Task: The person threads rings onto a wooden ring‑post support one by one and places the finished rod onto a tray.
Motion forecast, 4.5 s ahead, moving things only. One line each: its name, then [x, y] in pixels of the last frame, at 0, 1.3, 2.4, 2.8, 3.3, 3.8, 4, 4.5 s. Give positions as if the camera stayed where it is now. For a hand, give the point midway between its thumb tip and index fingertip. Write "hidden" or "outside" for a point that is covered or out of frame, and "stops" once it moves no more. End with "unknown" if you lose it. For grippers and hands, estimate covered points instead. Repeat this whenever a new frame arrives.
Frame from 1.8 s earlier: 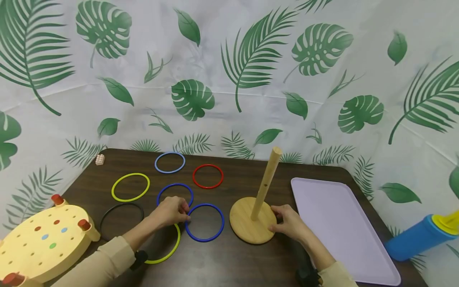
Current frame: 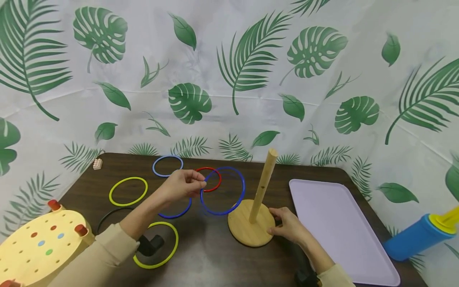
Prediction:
dark blue ring: [222, 191] [252, 208] [250, 218] stops
left hand: [207, 184] [237, 202] [236, 211] [228, 203] [181, 209] [162, 221] [161, 223] [160, 226]

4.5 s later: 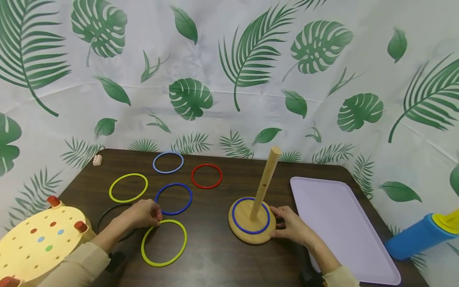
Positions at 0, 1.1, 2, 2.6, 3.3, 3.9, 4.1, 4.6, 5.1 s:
yellow-green ring: [164, 243] [188, 222] [205, 186] [248, 166] [272, 177] [254, 210] [252, 214] stops
left hand: [160, 224] [176, 213] [191, 184] [229, 165] [251, 174] [238, 205] [237, 208] stops

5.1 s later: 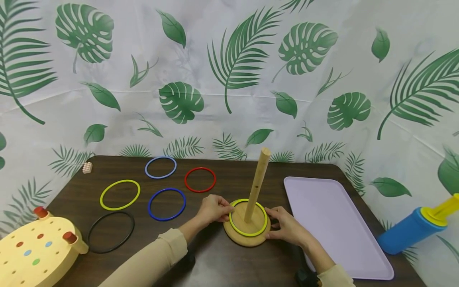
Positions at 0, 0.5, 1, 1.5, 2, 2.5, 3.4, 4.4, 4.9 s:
dark blue ring: [167, 204] [167, 204] [167, 204] [167, 204] [167, 204] [167, 205] [168, 205] [202, 171] [230, 164]
left hand: [234, 210] [236, 211] [220, 206] [187, 193] [164, 187] [159, 192] [158, 195] [194, 166] [219, 156]

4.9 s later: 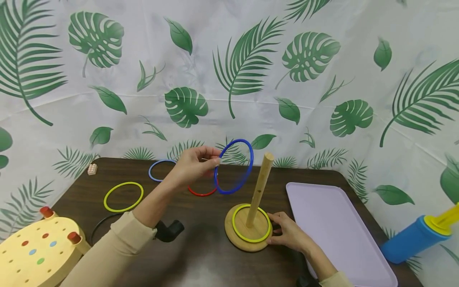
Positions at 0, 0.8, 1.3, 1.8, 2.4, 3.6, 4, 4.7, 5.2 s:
dark blue ring: [234, 167] [262, 181] [250, 201] [247, 209] [247, 216] [250, 221] stops
left hand: [223, 159] [247, 171] [236, 192] [235, 199] [236, 204] [240, 209] [241, 209] [240, 207] [223, 203]

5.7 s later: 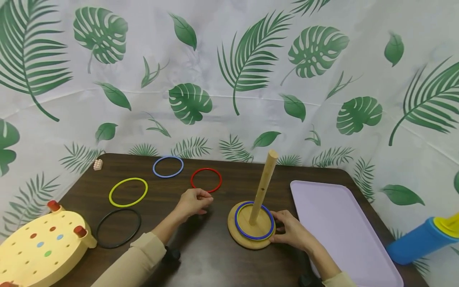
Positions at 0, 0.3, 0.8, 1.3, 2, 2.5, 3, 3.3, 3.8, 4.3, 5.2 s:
black ring: [119, 228] [119, 228] [119, 228] [119, 228] [119, 228] [119, 228] [118, 227] [120, 226] [127, 223] [138, 222] [177, 189]
left hand: [214, 199] [207, 200] [194, 204] [171, 208] [146, 210] [141, 214] [141, 217] [142, 218] [148, 221] [156, 225] [191, 202]

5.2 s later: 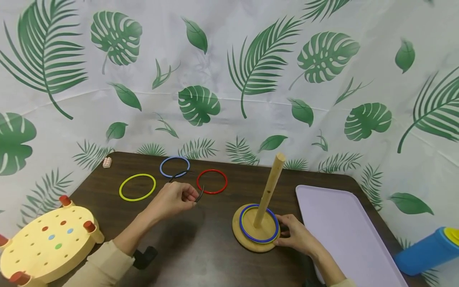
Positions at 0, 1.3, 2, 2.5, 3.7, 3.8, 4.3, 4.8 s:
black ring: [184, 188] [232, 153] [274, 156] [272, 181] [260, 218] [260, 220] stops
left hand: [197, 202] [235, 175] [272, 181] [271, 205] [257, 238] stops

